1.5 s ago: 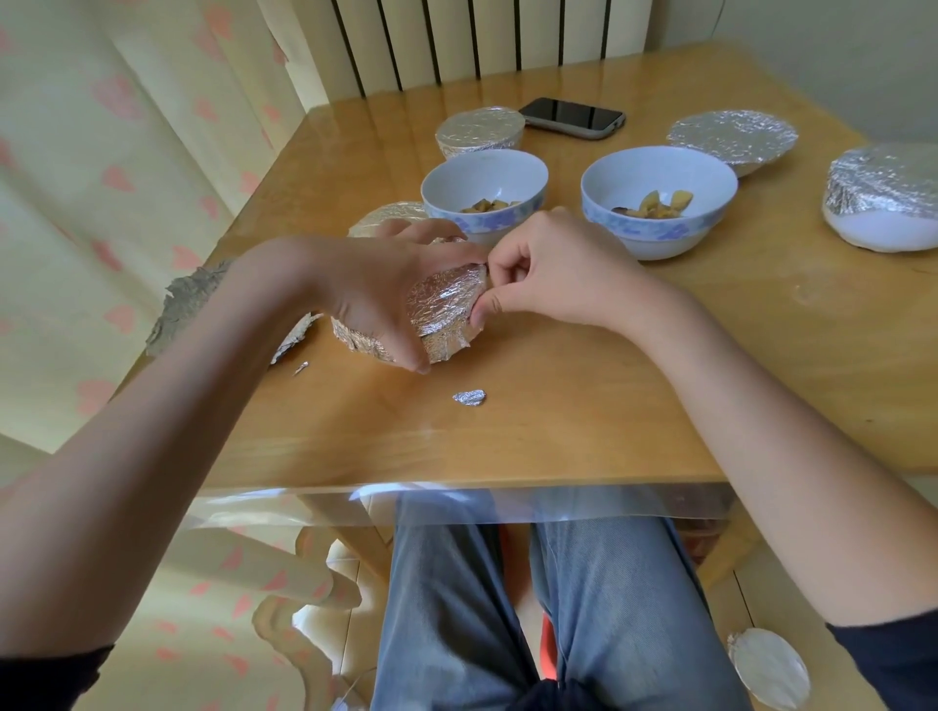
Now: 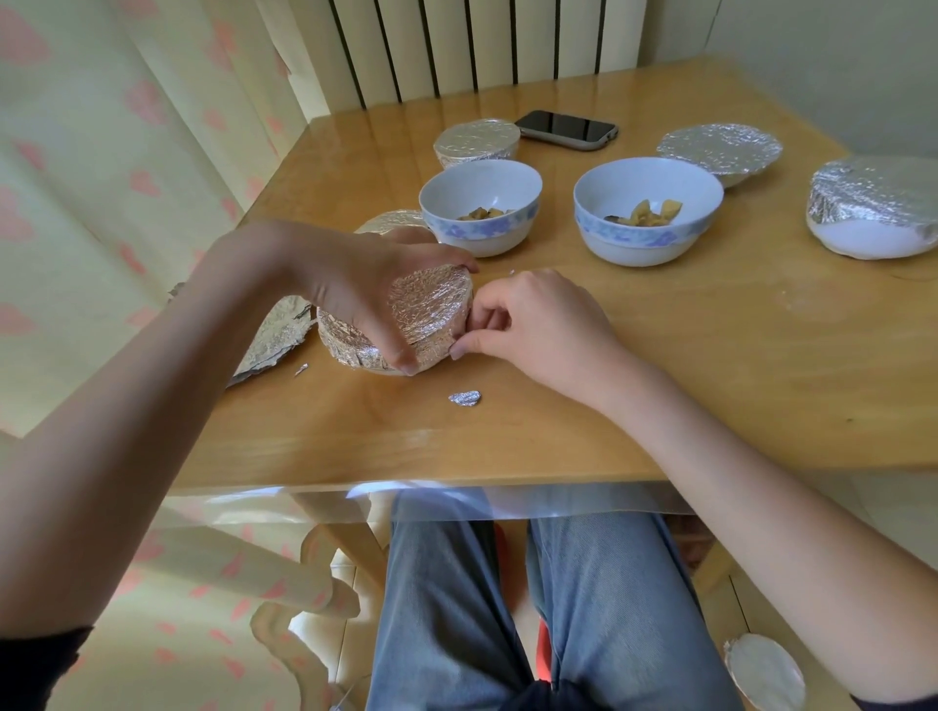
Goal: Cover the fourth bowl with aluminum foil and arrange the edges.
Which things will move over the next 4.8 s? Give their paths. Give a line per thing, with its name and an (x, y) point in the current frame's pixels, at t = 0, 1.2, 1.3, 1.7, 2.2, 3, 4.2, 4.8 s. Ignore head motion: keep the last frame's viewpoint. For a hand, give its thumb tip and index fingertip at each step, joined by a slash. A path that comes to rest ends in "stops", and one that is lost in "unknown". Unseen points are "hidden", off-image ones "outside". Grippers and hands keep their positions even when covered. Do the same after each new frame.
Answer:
foil-covered bowl: (396, 311) (393, 311) (392, 311) (378, 323) (377, 325) (375, 324) (368, 334) (358, 337)
left hand: (412, 378)/(482, 264) (413, 386)/(490, 275) (413, 383)/(482, 273) (395, 406)/(444, 216) (375, 403)/(460, 260) (376, 401)/(447, 262) (381, 413)/(452, 286) (397, 421)/(440, 242)
right hand: (442, 347)/(473, 339) (440, 330)/(505, 298) (445, 321)/(509, 308) (429, 383)/(469, 356) (417, 359)/(456, 354) (416, 340)/(480, 321) (415, 359)/(466, 351) (432, 344)/(462, 345)

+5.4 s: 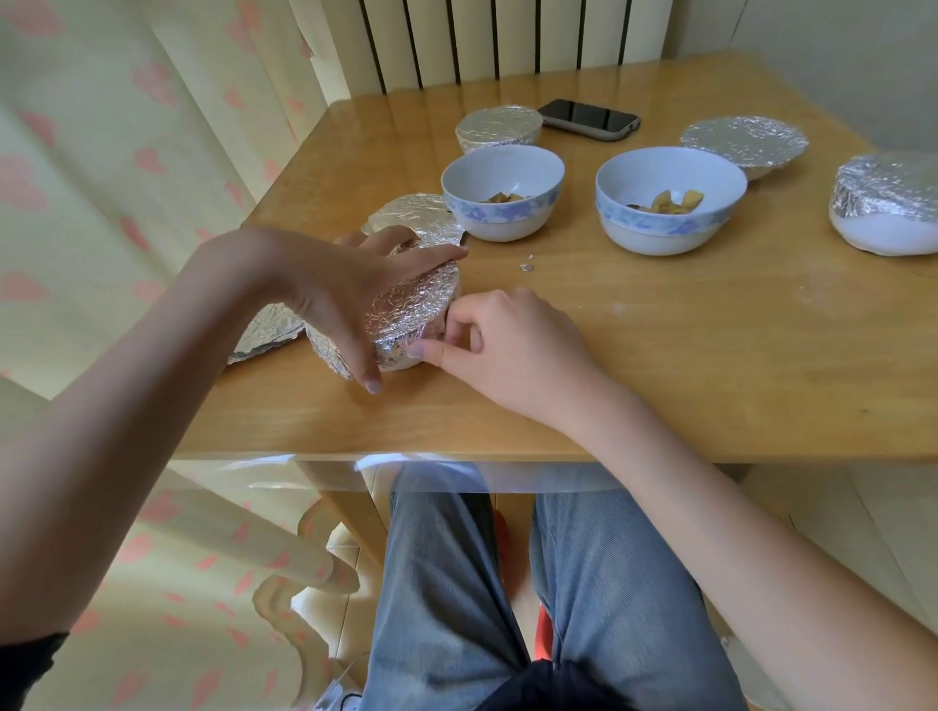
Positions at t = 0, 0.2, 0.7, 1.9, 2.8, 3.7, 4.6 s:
left hand: (373, 396)/(467, 242) (372, 398)/(465, 244) (372, 392)/(461, 247) (383, 393)/(484, 270) (402, 381)/(460, 259) (382, 399)/(462, 247) (380, 392)/(453, 256)
right hand: (402, 337)/(455, 352) (413, 331)/(458, 356) (420, 338)/(481, 331) (411, 348)/(465, 356) (421, 315)/(496, 311) (412, 348)/(456, 339) (421, 326)/(472, 307)

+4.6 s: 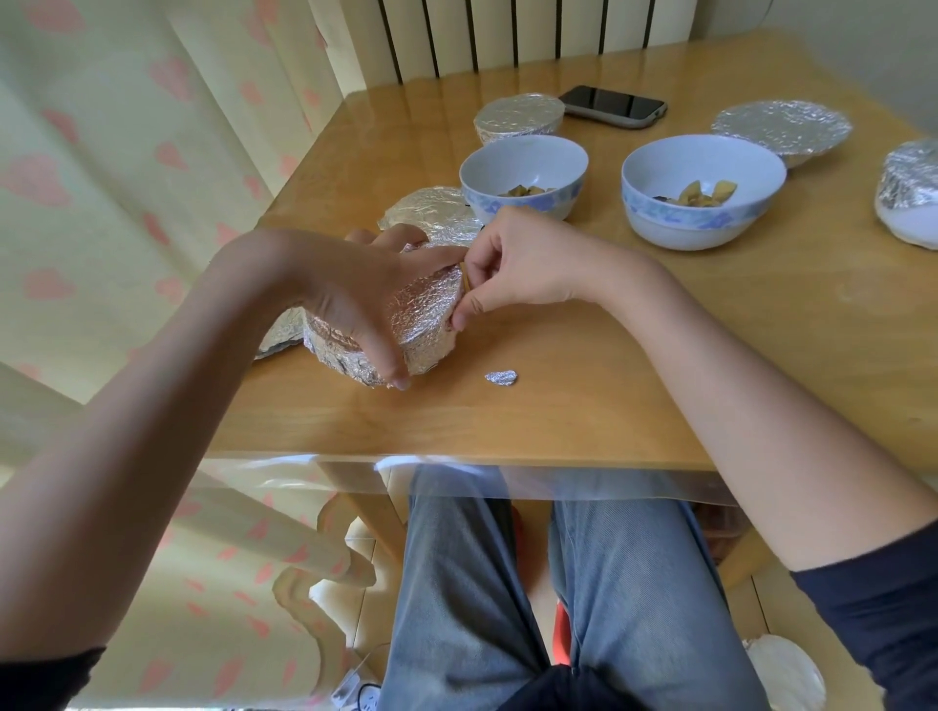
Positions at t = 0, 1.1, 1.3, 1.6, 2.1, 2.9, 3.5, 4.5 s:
foil-covered bowl: (384, 320) (378, 317) (379, 316) (378, 317) (376, 316) (365, 324) stops
left hand: (399, 392)/(473, 253) (380, 408)/(484, 257) (383, 407)/(484, 256) (381, 401)/(484, 257) (382, 391)/(481, 256) (383, 412)/(472, 264) (385, 409)/(462, 263) (395, 397)/(451, 254)
right hand: (441, 325)/(493, 306) (404, 368)/(449, 372) (411, 365)/(456, 363) (410, 360)/(478, 355) (408, 350)/(470, 346) (397, 367)/(447, 339) (422, 358)/(469, 325) (418, 304)/(467, 309)

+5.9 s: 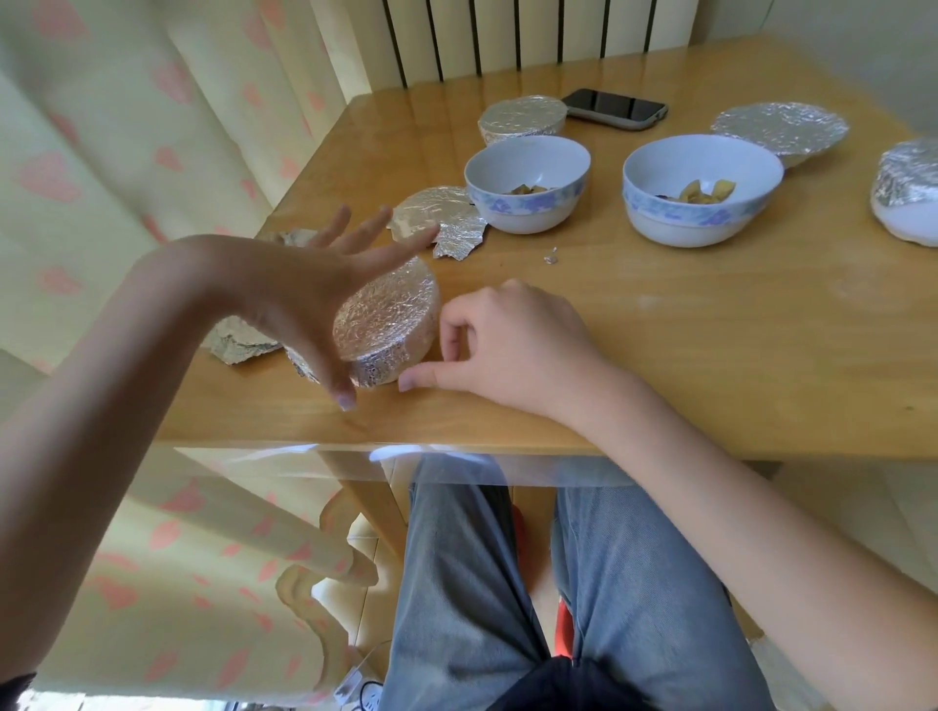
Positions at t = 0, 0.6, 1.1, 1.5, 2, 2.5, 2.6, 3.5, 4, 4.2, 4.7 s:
left hand: (355, 419)/(439, 222) (361, 406)/(461, 264) (374, 396)/(451, 265) (375, 404)/(431, 213) (364, 401)/(439, 247) (367, 408)/(439, 253) (372, 395)/(436, 249) (361, 395)/(457, 273) (371, 392)/(455, 266) (371, 391)/(449, 264) (359, 415)/(438, 221)
right hand: (390, 374)/(456, 358) (383, 360)/(446, 360) (390, 319)/(467, 340) (405, 364)/(453, 345) (401, 354)/(460, 340) (403, 332)/(464, 309) (405, 328)/(469, 308) (373, 356)/(432, 362) (380, 353)/(443, 367) (376, 339)/(440, 354) (400, 379)/(447, 355)

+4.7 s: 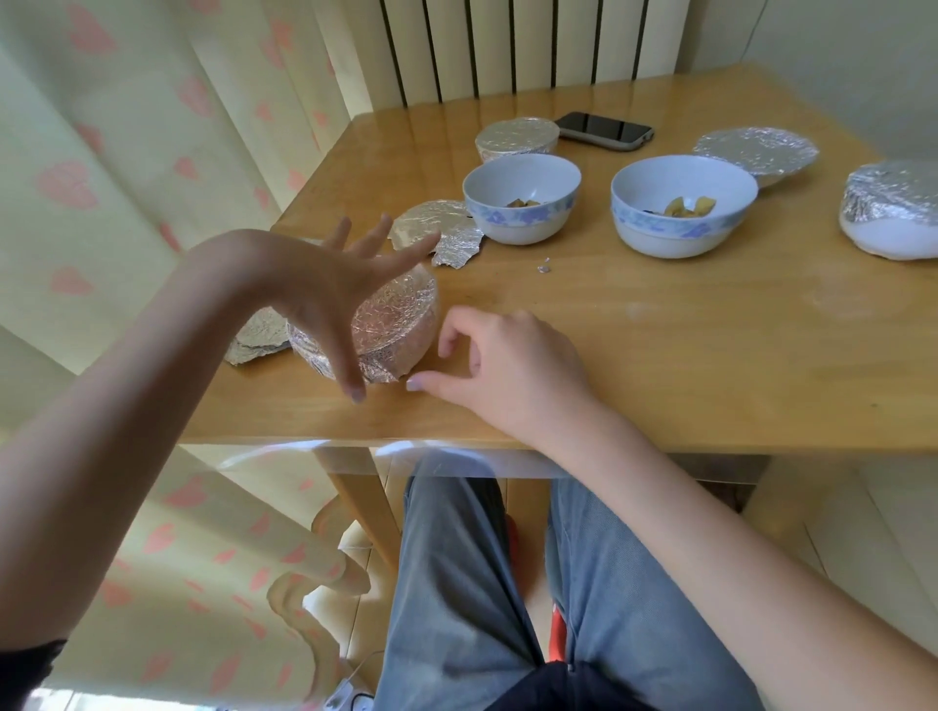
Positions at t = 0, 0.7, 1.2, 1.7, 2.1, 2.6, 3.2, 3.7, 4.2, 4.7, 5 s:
left hand: (362, 410)/(439, 229) (360, 399)/(452, 263) (360, 401)/(449, 264) (362, 400)/(451, 262) (361, 398)/(440, 262) (362, 399)/(445, 263) (394, 414)/(432, 242) (375, 410)/(467, 296) (377, 408)/(462, 293) (377, 406)/(454, 303) (377, 403)/(452, 308)
right hand: (401, 375)/(446, 355) (375, 370)/(447, 353) (395, 368)/(474, 339) (407, 345)/(444, 332) (417, 337)/(464, 326) (438, 322)/(444, 273) (405, 389)/(436, 311) (410, 373)/(431, 357) (401, 354)/(448, 342) (387, 355)/(439, 332) (387, 362)/(434, 323)

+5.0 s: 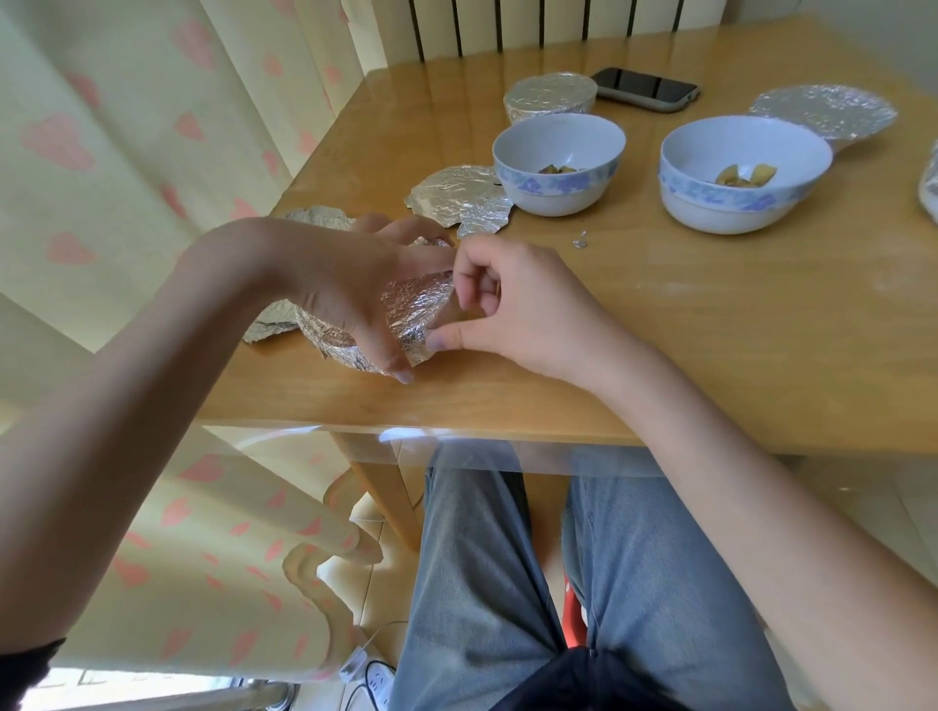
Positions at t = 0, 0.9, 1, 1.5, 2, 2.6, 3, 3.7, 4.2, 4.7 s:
foil-covered bowl: (381, 305) (396, 305) (397, 306) (395, 308) (393, 308) (397, 306) (396, 303) (394, 300) (397, 304) (397, 291)
left hand: (405, 389)/(487, 286) (415, 397)/(511, 257) (418, 402)/(513, 255) (415, 397)/(495, 260) (414, 395)/(495, 263) (363, 170)/(354, 135) (276, 260)/(346, 240) (268, 240)/(350, 254) (264, 272)/(346, 256) (276, 280)/(372, 254)
right hand: (417, 345)/(470, 303) (445, 354)/(482, 325) (449, 353)/(481, 327) (454, 342)/(525, 285) (449, 342)/(511, 290) (522, 233)/(504, 229) (440, 188)/(412, 229) (454, 170)/(406, 211) (516, 220)/(421, 250) (508, 204)/(447, 246)

